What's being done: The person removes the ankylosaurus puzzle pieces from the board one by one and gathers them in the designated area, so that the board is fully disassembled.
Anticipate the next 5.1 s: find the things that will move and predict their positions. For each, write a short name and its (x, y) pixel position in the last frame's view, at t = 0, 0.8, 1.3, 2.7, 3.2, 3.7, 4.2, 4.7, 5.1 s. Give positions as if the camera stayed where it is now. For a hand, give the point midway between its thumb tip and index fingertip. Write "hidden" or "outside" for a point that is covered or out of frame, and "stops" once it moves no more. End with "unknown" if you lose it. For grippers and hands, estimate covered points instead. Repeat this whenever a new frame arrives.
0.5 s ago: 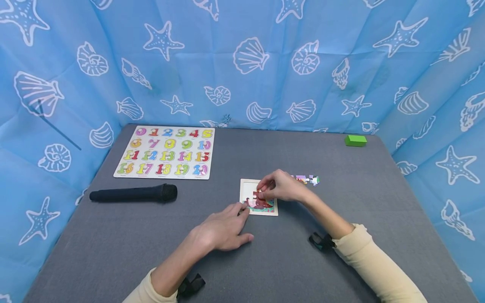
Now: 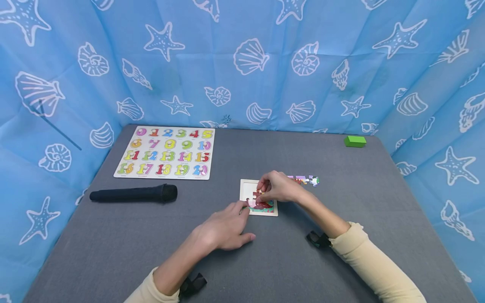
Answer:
red-brown center puzzle piece: (258, 196) (258, 196) (258, 195) (303, 191) (304, 192) (304, 192) (305, 192) hidden hidden
right hand: (263, 198) (263, 197) (263, 196) (307, 189) (310, 189) (310, 190) (309, 191) (294, 193) (278, 195)

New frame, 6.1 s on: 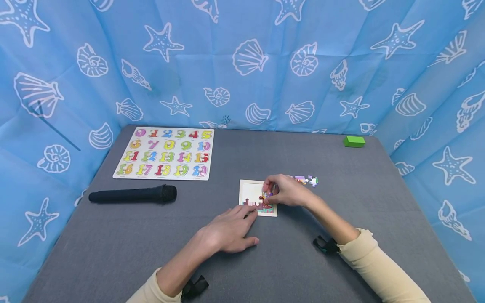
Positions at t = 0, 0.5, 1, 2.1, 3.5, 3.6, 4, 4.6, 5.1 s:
blue and purple edge puzzle piece: (267, 198) (267, 198) (275, 194) (320, 193) stops
right hand: (269, 198) (270, 199) (278, 195) (323, 192) (317, 194) (314, 194) (294, 197) (259, 199) (254, 204)

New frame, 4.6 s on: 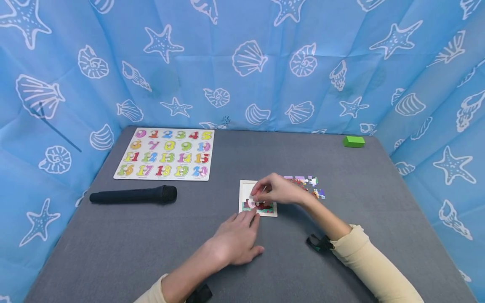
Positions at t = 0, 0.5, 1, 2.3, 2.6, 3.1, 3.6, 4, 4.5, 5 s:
pink and teal corner puzzle piece: (246, 206) (247, 206) (247, 205) (291, 203) (292, 205) stops
right hand: (259, 199) (254, 204) (253, 202) (296, 200) (297, 202) (297, 202) (288, 201) (272, 203) (261, 204) (260, 207)

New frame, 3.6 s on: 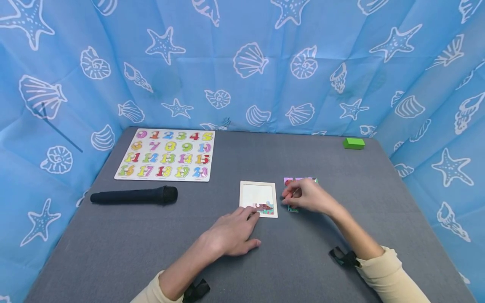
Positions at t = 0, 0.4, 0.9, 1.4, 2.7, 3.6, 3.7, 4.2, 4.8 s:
red and teal edge puzzle piece: (259, 208) (259, 208) (258, 208) (259, 209) (276, 203) (308, 207) stops
left hand: (265, 229) (265, 229) (271, 234) (273, 237) stops
right hand: (288, 202) (273, 204) (261, 205) (261, 208) (281, 201) (310, 205) (310, 205) (309, 207) (299, 205)

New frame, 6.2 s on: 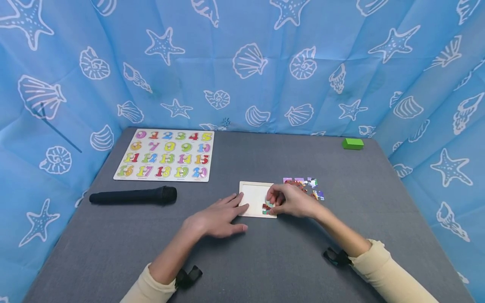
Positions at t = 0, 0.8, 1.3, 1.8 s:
teal corner puzzle piece with red tail: (268, 209) (297, 204) (320, 209) (320, 208)
right hand: (274, 208) (304, 202) (325, 204) (326, 206)

